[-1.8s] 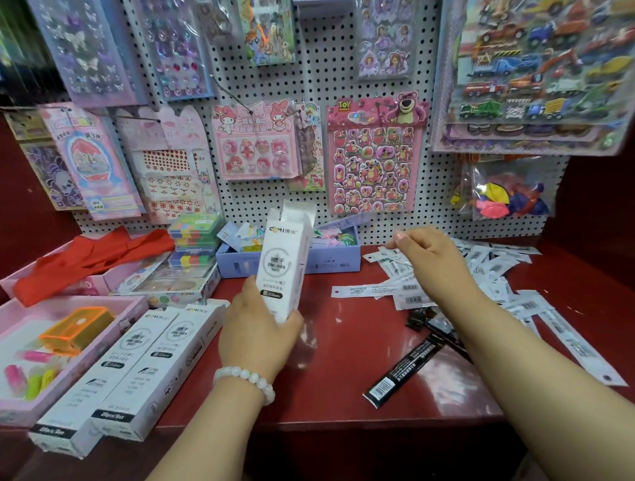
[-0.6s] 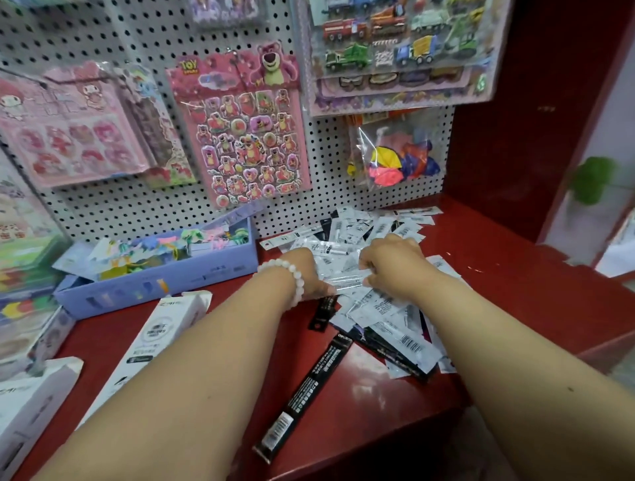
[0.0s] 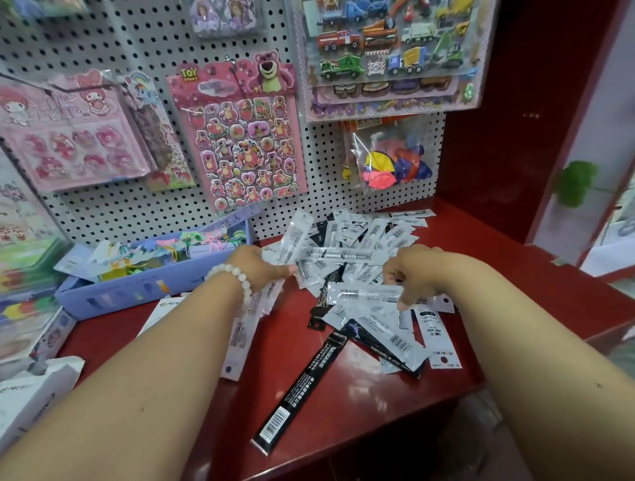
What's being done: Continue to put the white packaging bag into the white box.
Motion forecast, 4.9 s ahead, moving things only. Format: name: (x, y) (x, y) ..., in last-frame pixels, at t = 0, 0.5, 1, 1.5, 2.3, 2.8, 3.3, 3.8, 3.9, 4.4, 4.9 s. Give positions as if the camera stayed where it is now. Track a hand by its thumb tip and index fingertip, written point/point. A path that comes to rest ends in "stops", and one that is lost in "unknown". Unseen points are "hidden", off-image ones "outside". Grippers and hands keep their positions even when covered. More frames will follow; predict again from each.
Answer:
white cardboard refill box: (159, 313) (159, 313) (159, 313) (159, 313) (159, 313) (159, 313) (159, 313) (159, 313) (159, 313) (159, 313) (146, 380)
bunch of white refill packets: (322, 273) (299, 291) (263, 305) (298, 300) (273, 316) (269, 309) (220, 261) (254, 287) (266, 281) (285, 285) (283, 268)
left hand: (298, 267)/(270, 266) (266, 261)/(274, 275) (249, 279)/(262, 285) (246, 255)/(282, 280) (265, 277)/(277, 286) (251, 281)/(264, 277) (225, 243)/(220, 232) (271, 290)/(262, 262) (276, 289)/(269, 267) (294, 315)/(285, 288) (197, 328)/(177, 293)
right hand: (397, 307)/(392, 289) (375, 289)/(348, 272) (348, 247)/(356, 252) (302, 273)/(328, 264) (270, 288)/(276, 286) (280, 283)/(279, 285) (262, 254)/(269, 264) (241, 269)/(243, 262) (246, 273)/(252, 256) (262, 299)/(274, 299) (273, 261)/(285, 276)

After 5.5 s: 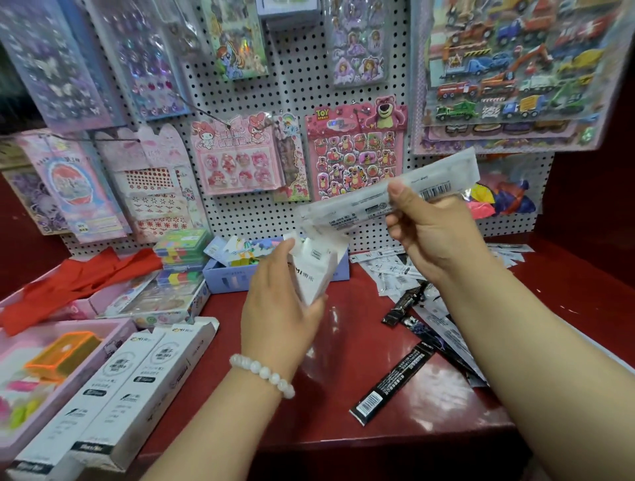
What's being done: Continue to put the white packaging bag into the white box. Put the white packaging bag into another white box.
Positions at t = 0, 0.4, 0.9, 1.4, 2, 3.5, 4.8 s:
white cardboard refill box: (312, 273) (287, 292) (277, 291) (284, 302) (281, 296) (282, 332) (296, 321)
bunch of white refill packets: (389, 198) (378, 202) (355, 208) (312, 214) (282, 260) hidden hidden
bunch of white refill packets: hidden hidden hidden hidden hidden (544, 315) (537, 335)
left hand: (322, 294)/(290, 239) (309, 316)/(257, 266) (301, 310)/(246, 262) (310, 316)/(257, 262) (304, 309)/(249, 258) (362, 310)/(339, 290) (458, 319)/(441, 318)
right hand: (388, 185)/(390, 199) (378, 188)/(375, 221) (336, 197)/(345, 228) (287, 223)/(311, 223) (271, 245)/(284, 247) (521, 276)/(532, 289) (535, 336)/(548, 318)

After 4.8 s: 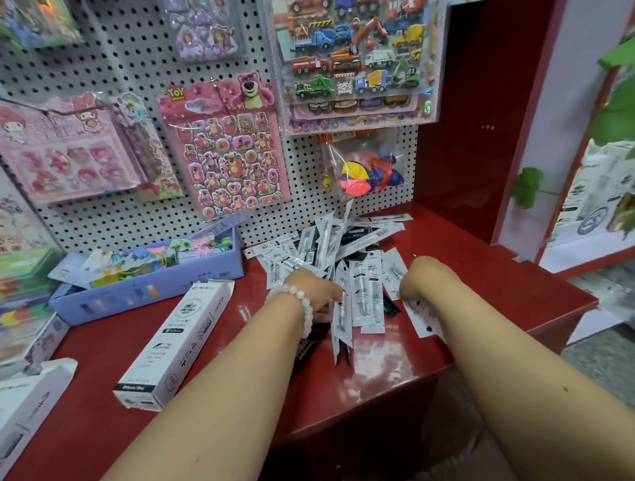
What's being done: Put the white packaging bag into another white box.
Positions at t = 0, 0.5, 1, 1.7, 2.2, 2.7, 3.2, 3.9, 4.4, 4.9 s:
white cardboard refill box: (179, 340) (179, 340) (179, 340) (179, 340) (179, 340) (189, 311) (140, 306) (109, 324) (104, 337) (111, 335)
bunch of white refill packets: (412, 298) (403, 267) (336, 285) (278, 279) (255, 276) (279, 257) (221, 173) (157, 168) (93, 169) (82, 214)
left hand: (343, 298)/(331, 299) (326, 283)/(320, 279) (325, 279)/(325, 272) (269, 331)/(271, 319) (210, 295)/(231, 302) (201, 315)/(174, 280) (161, 325)/(113, 258) (146, 338)/(73, 281) (133, 324)/(72, 267) (133, 324)/(82, 292)
right hand: (411, 299)/(421, 279) (386, 247)/(399, 253) (324, 260)/(318, 271) (265, 258)/(276, 267) (243, 265)/(243, 277) (266, 250)/(265, 253) (201, 170)/(200, 176) (122, 173)/(136, 184) (50, 197)/(109, 200) (48, 221)/(77, 213)

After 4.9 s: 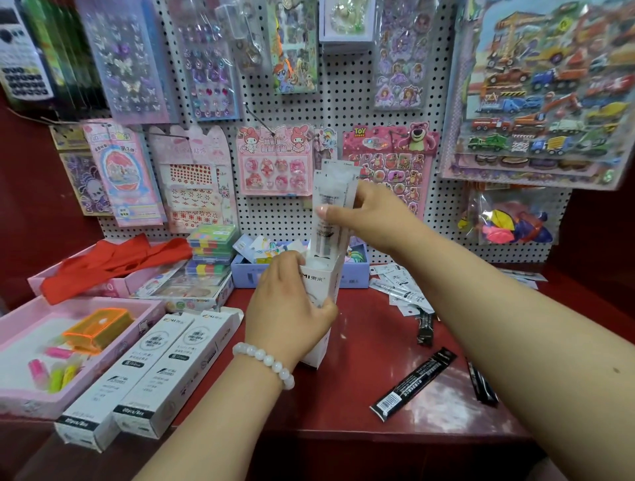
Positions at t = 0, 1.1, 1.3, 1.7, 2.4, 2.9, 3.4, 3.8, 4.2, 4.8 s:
bunch of white refill packets: (332, 210) (310, 241) (315, 248) (314, 253) hidden hidden hidden hidden hidden hidden
left hand: (329, 296)/(304, 263) (327, 294)/(292, 255) (329, 296)/(294, 254) (328, 295)/(292, 256) (323, 283)/(286, 242) (322, 269)/(311, 257) (317, 265)/(303, 243) (316, 261)/(306, 248) (314, 270)/(307, 257) (324, 330)/(312, 294)
right hand: (316, 211)/(322, 209) (306, 239)/(321, 234) (299, 233)/(317, 232) (305, 245)/(326, 250) (315, 238)/(328, 232) (327, 228)/(326, 224) (323, 245)/(312, 240) (323, 249)/(315, 244) (319, 262)/(316, 254) (320, 306)/(326, 249)

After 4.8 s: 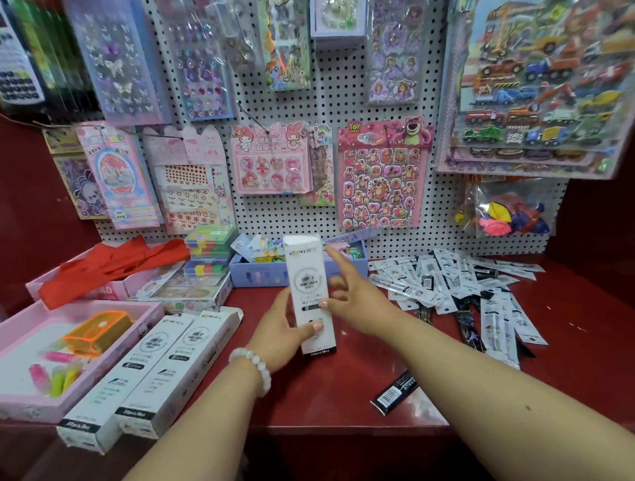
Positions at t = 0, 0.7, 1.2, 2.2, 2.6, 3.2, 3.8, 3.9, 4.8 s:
white cardboard refill box: (310, 295) (301, 295) (311, 297) (309, 290) (320, 282) (342, 291) (325, 276) (323, 279) (312, 270)
left hand: (323, 327)/(311, 292) (308, 293)/(310, 295) (314, 291)/(323, 292) (315, 289)/(324, 287) (333, 299)/(333, 298) (342, 335)/(340, 320) (315, 317)/(315, 311) (313, 318)/(313, 314) (299, 316)/(297, 314)
right hand: (318, 303)/(323, 246) (329, 350)/(330, 331) (321, 355)/(326, 298) (320, 338)/(327, 304) (334, 345)/(342, 331) (351, 250)/(350, 227) (340, 240)/(347, 216) (339, 241)/(342, 220) (324, 229)/(321, 204)

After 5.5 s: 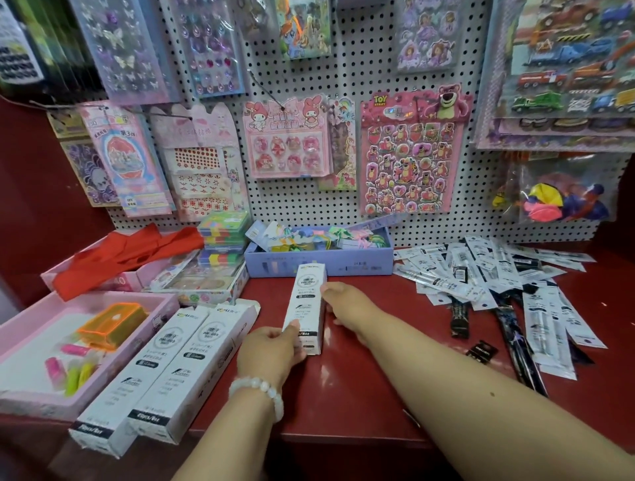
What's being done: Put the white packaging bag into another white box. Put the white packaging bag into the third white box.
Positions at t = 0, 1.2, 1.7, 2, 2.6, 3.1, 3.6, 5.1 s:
white cardboard refill box: (307, 307) (331, 292) stops
white cardboard refill box: (197, 365) (363, 316) (362, 308) (355, 309) (357, 320) (354, 299) (361, 305) (401, 250)
bunch of white refill packets: hidden hidden (440, 280) (429, 275) (441, 269) (447, 269) (442, 270) (445, 281)
left hand: (296, 320)/(297, 339) (366, 310)/(361, 275) (377, 292)/(365, 276) (394, 275)/(383, 267) (379, 283)/(365, 273) (415, 273)/(416, 263) (388, 298)/(365, 279) (408, 294)/(375, 220)
right hand: (320, 287)/(318, 290) (419, 293)/(421, 299) (445, 270)/(464, 267) (410, 274)/(435, 276) (424, 262)/(435, 272) (433, 257)/(431, 259) (426, 269)/(426, 250) (417, 263)/(426, 272)

